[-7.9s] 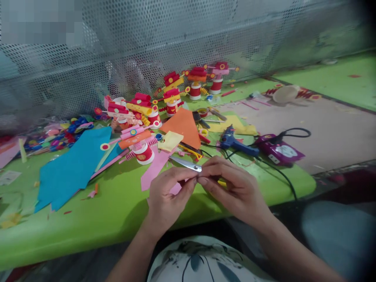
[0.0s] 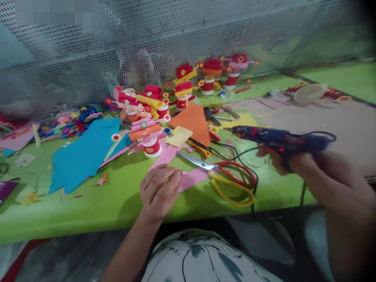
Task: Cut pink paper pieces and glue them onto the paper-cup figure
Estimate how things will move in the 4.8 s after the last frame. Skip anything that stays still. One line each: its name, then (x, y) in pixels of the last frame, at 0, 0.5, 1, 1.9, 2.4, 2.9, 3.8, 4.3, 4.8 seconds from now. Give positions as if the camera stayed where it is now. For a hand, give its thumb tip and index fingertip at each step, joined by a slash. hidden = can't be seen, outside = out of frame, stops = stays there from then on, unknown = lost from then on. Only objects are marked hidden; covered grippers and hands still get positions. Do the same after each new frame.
blue hot glue gun: (282, 143) (243, 143) stops
small pink paper piece: (183, 172) (187, 173) (181, 166) (180, 173) (178, 176) (178, 178) (177, 185) (179, 186) (176, 165)
left hand: (180, 175)/(182, 175) (181, 173)/(184, 174) (181, 169)/(179, 166) (186, 172)/(180, 175) (178, 180)/(177, 176) (179, 182)/(179, 177) (182, 191)/(181, 165) (185, 195)/(181, 160) (175, 169)/(168, 158)
right hand: (279, 152)/(269, 159) (249, 150)/(246, 138) (241, 147)/(235, 138) (176, 177)/(172, 176) (177, 181)/(176, 178) (174, 180)/(176, 175) (176, 189)/(173, 179) (175, 188)/(175, 184) (176, 166)/(179, 164)

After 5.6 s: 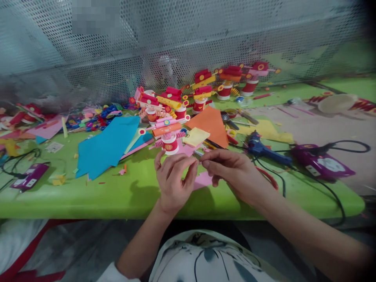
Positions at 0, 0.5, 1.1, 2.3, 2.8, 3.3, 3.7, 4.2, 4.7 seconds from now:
small pink paper piece: (201, 162) (203, 139) hidden hidden hidden hidden hidden hidden hidden
paper-cup figure with orange and pink hat: (169, 137) (169, 137) (169, 137) (169, 137) (167, 134) (162, 135) stops
left hand: (194, 162)/(195, 160) (172, 138)/(173, 132) (178, 153)/(184, 150) (162, 146)/(161, 153) (175, 148)/(178, 143) (170, 148)/(174, 142) (171, 146)/(174, 140) (177, 142)/(172, 135) (175, 141)/(172, 135)
right hand: (201, 163)/(200, 162) (200, 138)/(203, 141) (188, 127)/(186, 128) (188, 134)/(185, 135) (187, 136)/(182, 136) (187, 142)/(179, 136) (185, 140)/(179, 136) (183, 138)/(177, 133) (181, 136)/(176, 130)

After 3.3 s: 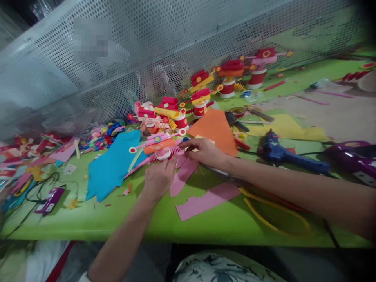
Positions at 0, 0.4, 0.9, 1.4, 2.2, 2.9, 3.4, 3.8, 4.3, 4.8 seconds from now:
small pink paper piece: hidden hidden hidden hidden hidden hidden hidden (184, 151) (190, 163) (194, 167)
left hand: (171, 163)/(175, 154) (172, 161)/(174, 153) (177, 155)/(173, 147) (175, 154)/(172, 148) (173, 153)/(170, 150) (173, 154)/(172, 148) (174, 154)/(173, 148) (176, 157)/(175, 148) (191, 168)/(192, 164) (194, 170)/(196, 171)
right hand: (189, 153)/(179, 148) (186, 152)/(180, 148) (184, 150)/(177, 145) (182, 148)/(175, 142) (185, 156)/(174, 144) (183, 152)/(175, 147) (183, 152)/(177, 150) (183, 155)/(184, 149) (191, 167)/(191, 159) (196, 173)/(197, 166)

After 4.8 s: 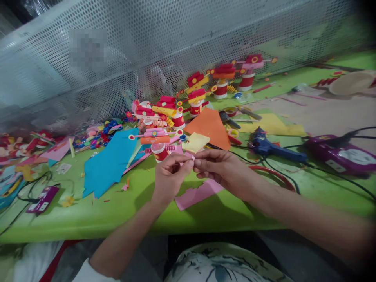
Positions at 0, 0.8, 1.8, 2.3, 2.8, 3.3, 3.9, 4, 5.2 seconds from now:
blue hot glue gun: (267, 147) (263, 143) (323, 135) (262, 157) (259, 157) (260, 157) (262, 156) (262, 156) (292, 149)
small pink paper piece: (193, 158) (203, 152) (201, 149) stops
left hand: (193, 161)/(194, 162) (204, 154)/(205, 156) (205, 151)/(203, 152) (206, 152)/(204, 154) (205, 153)/(205, 152) (206, 153)/(206, 152) (208, 153)/(208, 153) (208, 153)/(208, 153) (205, 149)/(203, 154)
right hand: (195, 162)/(195, 157) (259, 152)/(254, 145) (323, 138)/(296, 146) (245, 162)/(253, 179) (244, 163)/(258, 183) (245, 164)/(260, 183) (244, 165)/(254, 180) (245, 165)/(255, 180) (267, 159)/(271, 167)

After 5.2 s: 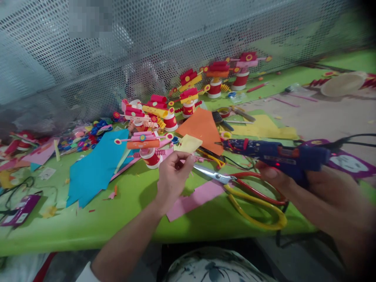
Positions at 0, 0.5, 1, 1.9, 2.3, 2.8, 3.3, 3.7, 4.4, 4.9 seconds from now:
blue hot glue gun: (285, 157) (265, 153) stops
small pink paper piece: (193, 155) (203, 158) (198, 158) (174, 152) (169, 150) (169, 155) (165, 160) (169, 163) (175, 153) (177, 145)
paper-cup figure with orange and pink hat: (148, 150) (148, 150) (148, 150) (148, 150) (148, 150) (148, 151) (148, 152) (154, 161) (148, 155) (156, 149)
left hand: (195, 155)/(194, 160) (200, 159)/(201, 158) (198, 159)/(197, 157) (147, 167)/(132, 157) (144, 158)/(121, 145) (148, 171)/(145, 162) (148, 164)/(128, 135) (159, 176)/(132, 158) (150, 166)/(134, 143) (155, 164)/(154, 151)
right hand: (260, 169)/(264, 175) (265, 156)/(269, 144) (198, 162)/(200, 160) (176, 152)/(175, 154) (172, 152)/(173, 154) (169, 155)/(171, 158) (163, 161)/(167, 161) (167, 166)/(171, 165) (177, 151)/(178, 153) (177, 144)/(179, 147)

